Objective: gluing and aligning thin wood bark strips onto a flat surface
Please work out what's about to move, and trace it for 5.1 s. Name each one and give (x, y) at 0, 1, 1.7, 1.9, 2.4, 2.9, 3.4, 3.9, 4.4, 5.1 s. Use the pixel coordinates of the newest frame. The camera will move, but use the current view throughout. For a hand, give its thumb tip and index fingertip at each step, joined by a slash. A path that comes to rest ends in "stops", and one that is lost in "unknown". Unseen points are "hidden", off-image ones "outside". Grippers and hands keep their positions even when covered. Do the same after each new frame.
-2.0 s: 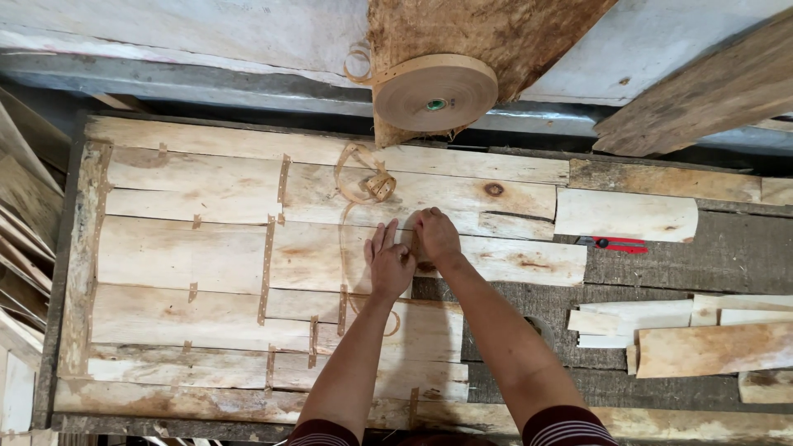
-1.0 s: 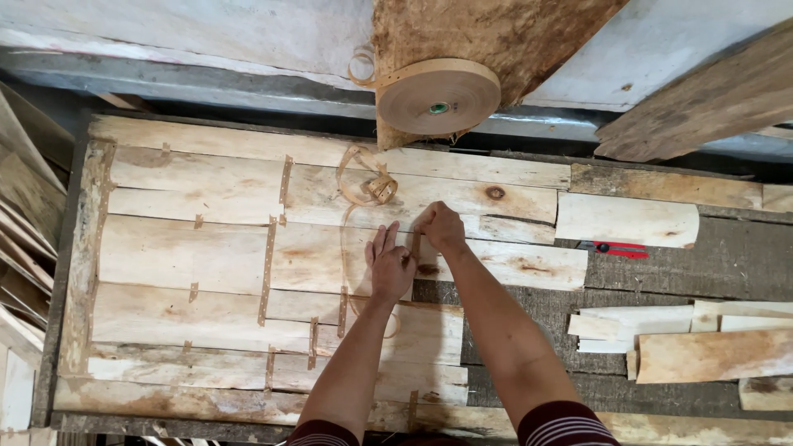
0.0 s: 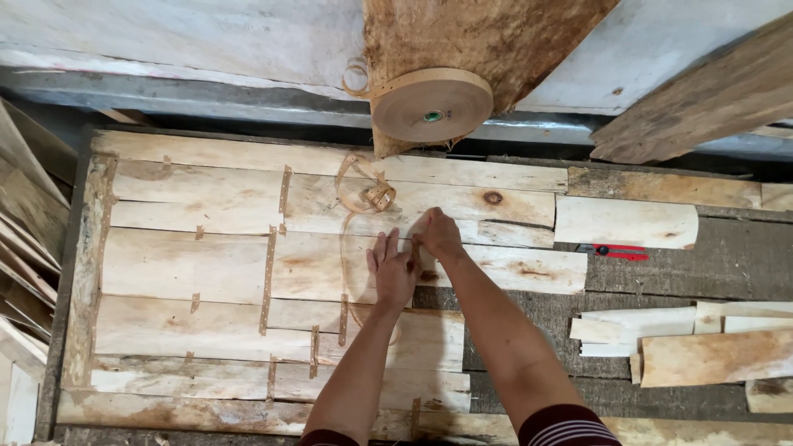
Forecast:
small tan sponge: hidden hidden hidden hidden hidden hidden hidden hidden (397, 279) (430, 308)
left hand: (417, 265)/(412, 266) (419, 277)/(414, 279) (419, 278)/(413, 281) (419, 277)/(418, 277) (418, 277)/(414, 279) (419, 277)/(415, 278) (416, 278)/(411, 282) (415, 273)/(411, 273) (408, 277)/(406, 277) (432, 325)/(430, 326)
right hand: (412, 241)/(429, 222) (417, 238)/(427, 227) (414, 236)/(425, 231) (411, 239)/(422, 224) (407, 237)/(420, 228) (409, 235)/(421, 228) (411, 245)/(427, 226) (427, 236)/(428, 230) (435, 261)/(428, 244) (439, 324)/(431, 322)

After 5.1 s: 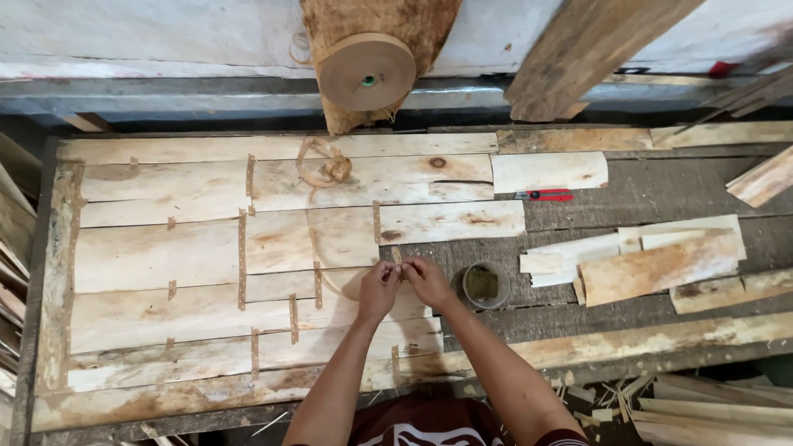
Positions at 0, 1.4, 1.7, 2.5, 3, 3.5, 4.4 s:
small tan sponge: (396, 256) (497, 278) (496, 275) (484, 244) (452, 188) (438, 203) (438, 203)
left hand: (398, 267)/(398, 269) (469, 273)/(464, 271) (495, 274)/(482, 269) (495, 248)/(491, 244) (472, 189)/(452, 180) (493, 235)/(485, 211) (479, 235)/(480, 212)
right hand: (405, 266)/(399, 267) (513, 270)/(506, 268) (515, 267)/(507, 264) (506, 245)/(498, 236) (523, 223)/(518, 218) (535, 201)/(531, 185) (537, 209)/(530, 193)

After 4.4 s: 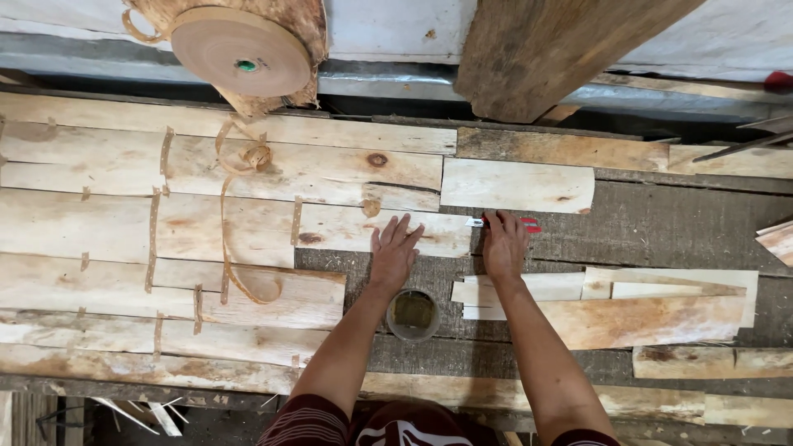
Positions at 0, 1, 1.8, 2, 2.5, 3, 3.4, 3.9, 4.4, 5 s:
red utility knife: (507, 224) (487, 247) (474, 353) (474, 353) (474, 353) (470, 349) (474, 354) (498, 327) (527, 259) (525, 207)
small rectangular veneer piece: (473, 292) (473, 292) (474, 297) (475, 299) (462, 281) (438, 266) (435, 261) (444, 251) (464, 243) (473, 207)
left hand: (416, 254)/(421, 227) (413, 254)/(422, 229) (419, 288)/(419, 283) (419, 289)/(420, 285) (430, 280)/(427, 268) (415, 271)/(414, 265) (409, 271)/(410, 264) (417, 260)/(415, 254) (439, 245)/(438, 240) (448, 243)/(445, 221)
right hand: (493, 233)/(488, 213) (485, 250)/(489, 233) (491, 309)/(494, 288) (490, 310)/(494, 297) (486, 285)/(482, 279) (463, 344)/(472, 330) (476, 351)/(480, 334) (500, 323)/(496, 319) (496, 252)/(493, 250) (497, 213)/(499, 210)

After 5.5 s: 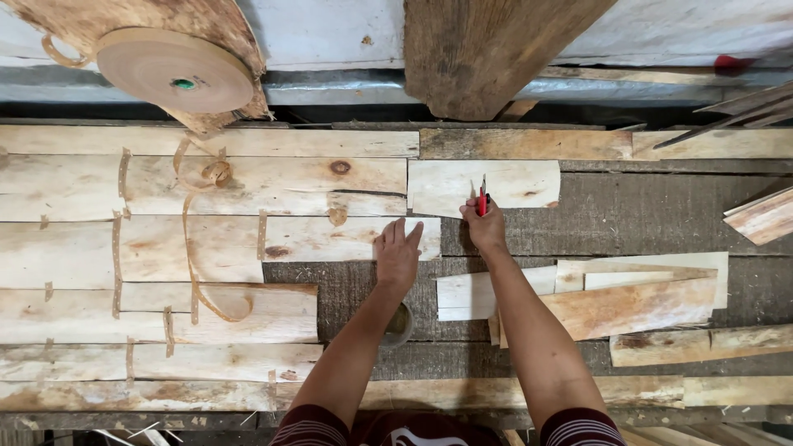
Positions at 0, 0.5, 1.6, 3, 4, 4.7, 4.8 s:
red utility knife: (482, 201) (482, 200) (476, 203) (474, 206) (437, 211) stops
right hand: (463, 207)/(469, 206) (463, 207)/(468, 205) (459, 207)/(460, 206) (464, 204)/(466, 207) (449, 218)/(434, 205) stops

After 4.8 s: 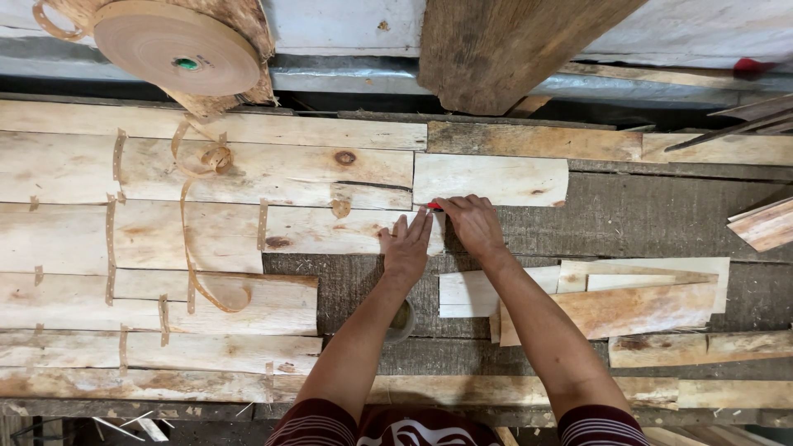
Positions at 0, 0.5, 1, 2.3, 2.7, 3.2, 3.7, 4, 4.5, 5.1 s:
red utility knife: (444, 206) (451, 203) (451, 200) (470, 201) (488, 236) (483, 236) (466, 232) stops
small rectangular veneer piece: (435, 197) (435, 197) (435, 197) (449, 205) (467, 234) (460, 235) stops
left hand: (416, 254)/(429, 214) (420, 257)/(427, 214) (421, 255)/(428, 213) (424, 255)/(428, 213) (435, 253)/(433, 217) (448, 253)/(451, 216) stops
right hand: (454, 215)/(439, 198) (455, 211)/(438, 195) (454, 210)/(439, 195) (463, 208)/(473, 207) (476, 242)/(482, 243) (476, 239)/(480, 239) (465, 241)/(475, 215) stops

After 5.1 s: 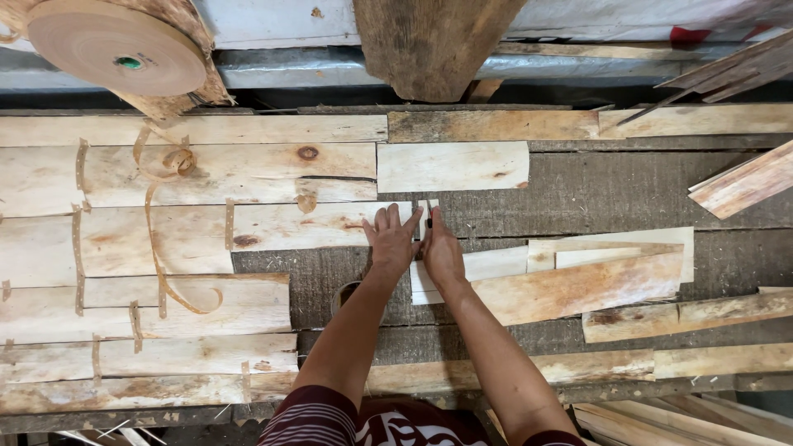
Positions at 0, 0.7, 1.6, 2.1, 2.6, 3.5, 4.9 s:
red utility knife: (430, 223) (428, 224) (428, 226) (428, 227) (427, 230) (427, 235) (427, 241)
right hand: (437, 233)/(440, 209) (422, 241)/(437, 209) (427, 238)/(435, 209) (422, 241)/(436, 213) (424, 239)/(435, 213) (427, 249)/(435, 221) (425, 258)/(436, 227)

